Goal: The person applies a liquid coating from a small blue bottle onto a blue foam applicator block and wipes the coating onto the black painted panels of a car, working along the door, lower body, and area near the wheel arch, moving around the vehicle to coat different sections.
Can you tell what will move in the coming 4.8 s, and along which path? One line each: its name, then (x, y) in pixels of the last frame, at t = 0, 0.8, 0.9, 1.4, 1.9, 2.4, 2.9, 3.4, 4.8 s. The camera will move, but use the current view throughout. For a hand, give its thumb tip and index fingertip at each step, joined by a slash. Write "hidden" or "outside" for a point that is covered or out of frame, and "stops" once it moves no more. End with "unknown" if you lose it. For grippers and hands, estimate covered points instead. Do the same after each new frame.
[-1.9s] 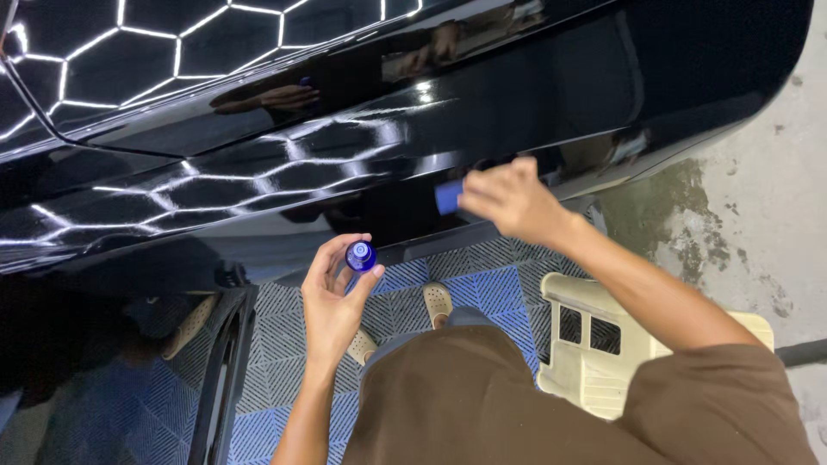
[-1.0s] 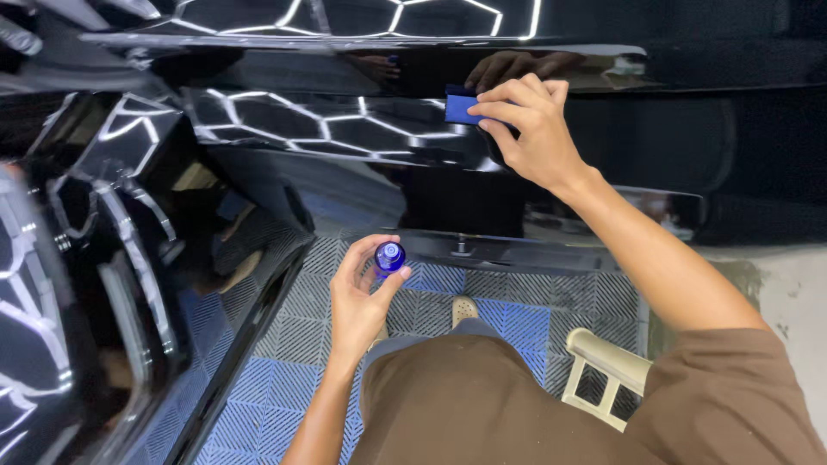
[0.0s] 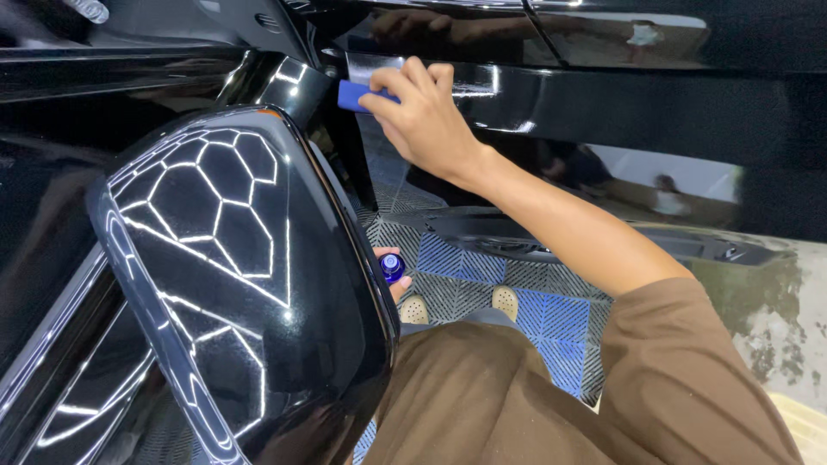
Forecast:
small blue glass bottle: (390, 267) (383, 279) (384, 279) (390, 288) (416, 290) (390, 433) outside outside outside
blue foam applicator block: (363, 98) (366, 141) (371, 159) (457, 186) (581, 224) (460, 428) outside outside outside
black car door with side mirror: (129, 310) (129, 310) (129, 310) (129, 310) (129, 310) (129, 310) (129, 310) outside outside
left hand: (400, 286)/(384, 258) (369, 326)/(354, 296) (371, 322)/(356, 292) (407, 302)/(391, 270) (445, 294)/(437, 261) (436, 445)/(430, 404) outside outside outside
right hand: (381, 117)/(367, 103) (390, 166)/(378, 151) (391, 178)/(380, 164) (458, 203)/(456, 192) (578, 230)/(600, 216) (463, 413)/(425, 440) outside outside outside

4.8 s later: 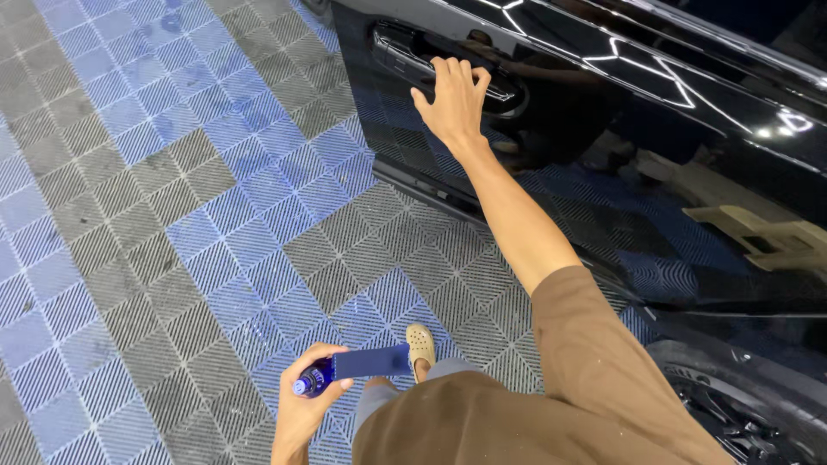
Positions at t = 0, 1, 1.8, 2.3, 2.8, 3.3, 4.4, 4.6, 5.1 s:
small blue glass bottle: (315, 377) (430, 247) (653, 351) (693, 414) (713, 424) (798, 454) outside outside outside
blue foam applicator block: (371, 363) (474, 275) (689, 405) outside outside outside outside outside outside
black car door with side mirror: (581, 142) (611, 137) stops
left hand: (353, 382)/(346, 355) (451, 277)/(464, 256) (653, 394)/(677, 386) (688, 455)/(708, 446) (712, 461)/(729, 455) outside outside outside outside
right hand: (410, 88)/(431, 53) (466, 297)/(491, 254) (690, 420)/(742, 406) outside outside outside outside outside outside

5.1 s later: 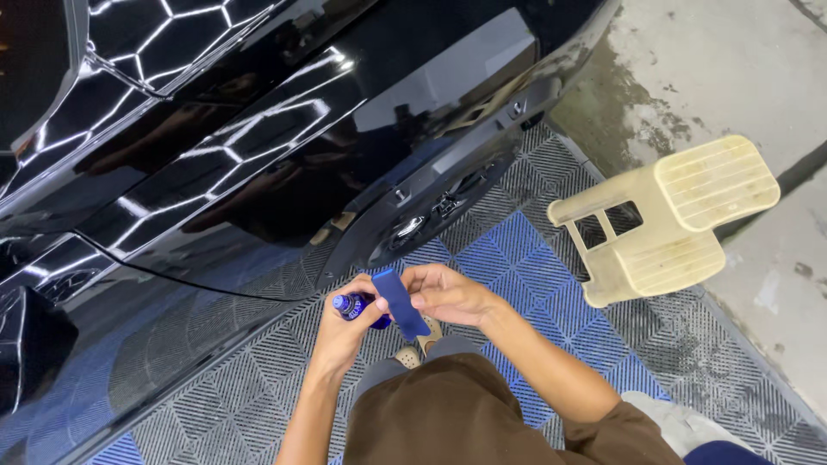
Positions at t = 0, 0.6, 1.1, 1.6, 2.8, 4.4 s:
small blue glass bottle: (355, 306) (357, 253) (351, 249) (301, 293) (251, 311) hidden
blue foam applicator block: (401, 305) (468, 103) (487, 65) (351, 182) (408, 82) (268, 116)
left hand: (388, 303)/(384, 304) (391, 251)/(391, 239) (383, 246)/(383, 237) (335, 288)/(334, 277) (285, 304)/(285, 293) unknown
right hand: (417, 302)/(399, 293) (464, 118)/(474, 102) (482, 78)/(493, 61) (351, 191)/(354, 179) (399, 99)/(404, 84) (272, 132)/(263, 113)

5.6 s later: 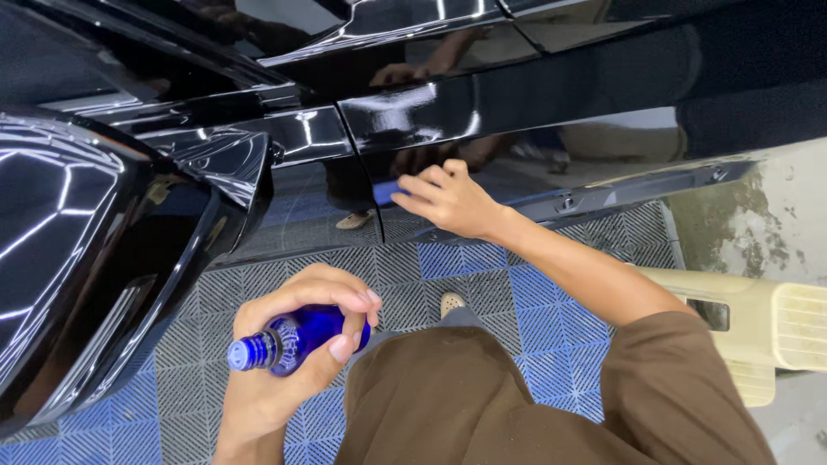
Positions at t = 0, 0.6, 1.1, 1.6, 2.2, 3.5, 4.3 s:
small blue glass bottle: (300, 338) (394, 247) (439, 235) (492, 225) (551, 223) (777, 178) (788, 181)
blue foam applicator block: (394, 192) (672, 70) (449, 144) (808, 108) (803, 119) outside outside
left hand: (357, 341)/(364, 303) (436, 255)/(436, 223) (459, 243)/(458, 223) (516, 236)/(512, 221) (573, 235)/(566, 220) (796, 189)/(787, 179) (807, 192)/(795, 183)
right hand: (417, 204)/(397, 193) (658, 85)/(671, 64) (458, 164)/(461, 147) (785, 115)/(813, 99) (778, 132)/(799, 120) outside outside

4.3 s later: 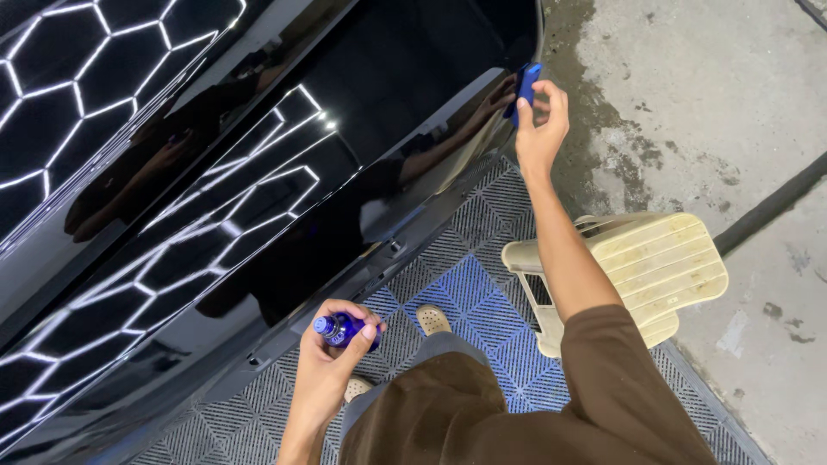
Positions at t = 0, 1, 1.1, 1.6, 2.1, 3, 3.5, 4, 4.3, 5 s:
small blue glass bottle: (344, 329) (274, 396) (267, 400) outside outside outside outside outside outside outside
blue foam applicator block: (527, 89) (472, 108) (457, 112) (136, 344) outside outside outside outside outside outside
left hand: (372, 328)/(363, 318) (307, 392)/(298, 383) (302, 396)/(292, 386) outside outside outside outside outside outside outside
right hand: (518, 103)/(531, 87) (463, 124)/(469, 105) (450, 131)/(455, 113) (164, 349)/(139, 349) outside outside outside outside outside outside

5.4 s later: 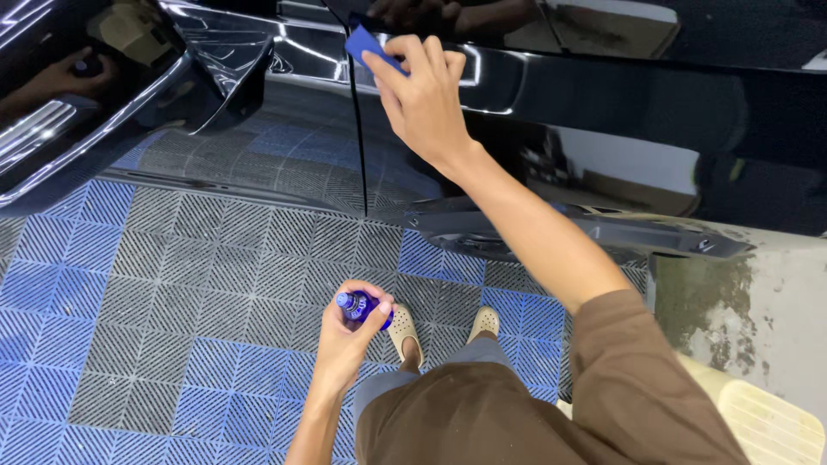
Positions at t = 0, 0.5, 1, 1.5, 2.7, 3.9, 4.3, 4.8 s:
small blue glass bottle: (360, 306) (446, 276) (547, 264) (534, 268) (496, 290) (371, 251) (366, 254) (364, 254)
blue foam applicator block: (373, 53) (577, 87) outside (575, 104) (634, 148) (395, 176) (380, 203) (385, 194)
left hand: (387, 305)/(380, 297) (473, 279)/(465, 269) (575, 273)/(565, 264) (560, 277)/(553, 267) (523, 298)/(514, 290) (379, 256)/(378, 241) (374, 257)/(373, 246) (373, 258)/(372, 246)
right hand: (379, 84)/(363, 61) (562, 103)/(573, 76) outside (568, 133)/(578, 103) (623, 160)/(638, 144) (415, 182)/(389, 174) (390, 216)/(379, 207) (398, 211)/(386, 205)

